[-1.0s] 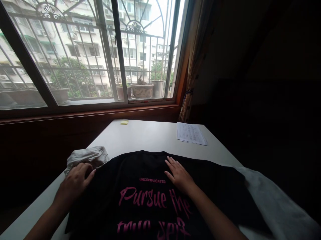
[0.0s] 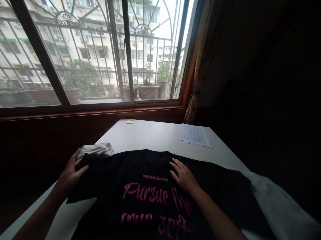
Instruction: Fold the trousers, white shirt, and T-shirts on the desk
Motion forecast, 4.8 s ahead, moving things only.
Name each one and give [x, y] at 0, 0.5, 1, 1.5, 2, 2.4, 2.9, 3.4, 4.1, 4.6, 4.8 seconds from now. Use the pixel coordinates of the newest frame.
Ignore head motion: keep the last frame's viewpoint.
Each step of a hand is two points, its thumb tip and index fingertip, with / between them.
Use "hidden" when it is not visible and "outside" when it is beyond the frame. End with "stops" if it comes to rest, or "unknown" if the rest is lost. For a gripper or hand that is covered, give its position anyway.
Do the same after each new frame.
black T-shirt with pink lettering: [156, 197] [155, 197] [151, 198] [150, 195] [153, 194] [154, 190] [154, 190] [155, 187] stops
left hand: [90, 163]/[80, 150] [95, 151]/[85, 138] [91, 144]/[85, 131] [106, 151]/[112, 146] [142, 160]/[142, 152] [144, 156]/[144, 148] [144, 154]/[144, 147] stops
right hand: [171, 171]/[170, 163] [136, 180]/[136, 166] [104, 185]/[109, 169] [138, 167]/[137, 157] [168, 163]/[169, 156] [170, 157]/[171, 151] [173, 157]/[173, 151] [173, 154]/[172, 148] [178, 162]/[178, 155] [207, 159]/[208, 160] [206, 157]/[207, 156]

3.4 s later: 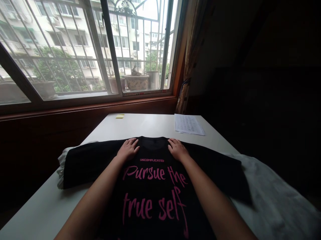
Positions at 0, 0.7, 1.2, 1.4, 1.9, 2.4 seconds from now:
right hand: [169, 145]/[167, 140] [174, 153]/[173, 146] [201, 147]/[202, 148] [201, 145]/[202, 144] [181, 145]/[179, 141] [174, 147]/[175, 141]

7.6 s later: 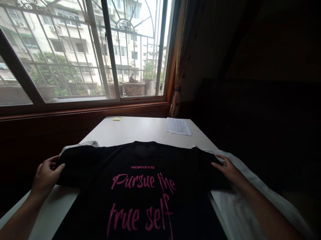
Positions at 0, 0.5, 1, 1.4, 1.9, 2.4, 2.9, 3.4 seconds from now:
right hand: [212, 162]/[215, 155] [203, 148]/[205, 140] [207, 151]/[207, 142] [200, 155]/[201, 145] [185, 159]/[184, 159] [206, 181]/[200, 172] [202, 194]/[202, 198] [196, 191]/[189, 179]

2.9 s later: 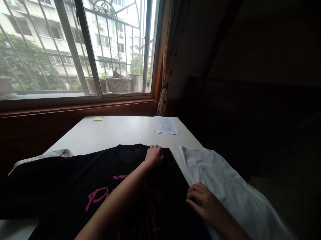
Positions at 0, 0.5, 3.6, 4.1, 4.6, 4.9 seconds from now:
left hand: [162, 155]/[163, 152] [176, 166]/[176, 156] [14, 196]/[3, 202] [3, 201]/outside [53, 188]/[54, 185] [93, 228]/[102, 223]
right hand: [189, 199]/[189, 204] [183, 196]/[177, 183] [134, 218]/[126, 220] [126, 209]/[120, 213] [100, 175]/[99, 174] [107, 161]/[106, 161]

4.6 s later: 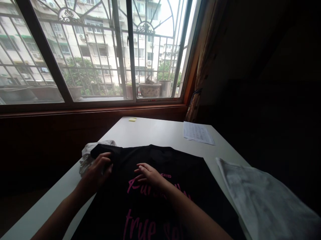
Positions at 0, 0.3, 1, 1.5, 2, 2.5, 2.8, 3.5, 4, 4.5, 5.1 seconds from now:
left hand: [111, 167]/[111, 165] [137, 208]/[143, 206] [102, 193]/[107, 190] [116, 193]/[128, 186] [123, 195]/[126, 197] [118, 210]/[129, 207] [104, 206]/[118, 196] [104, 192]/[111, 182] [101, 194]/[109, 189] [104, 191]/[107, 191] [102, 191]/[107, 191]
right hand: [139, 166]/[136, 166] [144, 156]/[142, 157] [145, 166]/[143, 166] [147, 160]/[146, 161] [149, 166]/[146, 164] [154, 180]/[150, 180] [150, 172]/[150, 176] [132, 150]/[133, 144] [128, 147]/[128, 144] [127, 153]/[124, 149] [121, 161]/[121, 152]

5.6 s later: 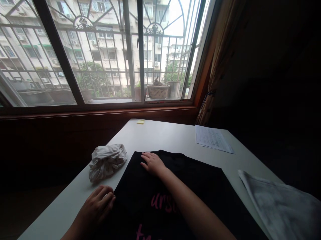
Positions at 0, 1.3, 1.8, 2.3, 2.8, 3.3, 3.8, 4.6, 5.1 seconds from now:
black T-shirt with pink lettering: [170, 204] [170, 204] [170, 203] [169, 206] [171, 209] [170, 208] [170, 208] [170, 204] [170, 193]
left hand: [111, 199]/[116, 198] [112, 206]/[123, 202] [114, 205]/[124, 201] [116, 205]/[123, 201] [141, 174]/[145, 169] [149, 160]/[148, 152] [148, 159]/[149, 152] [150, 158]/[149, 151] [152, 153]/[150, 147]
right hand: [141, 163]/[139, 157] [135, 155]/[135, 148] [128, 168]/[130, 159] [129, 171]/[131, 160] [173, 168]/[171, 160] [188, 166]/[183, 158] [194, 166]/[190, 163] [195, 166]/[195, 161] [194, 160]/[195, 155]

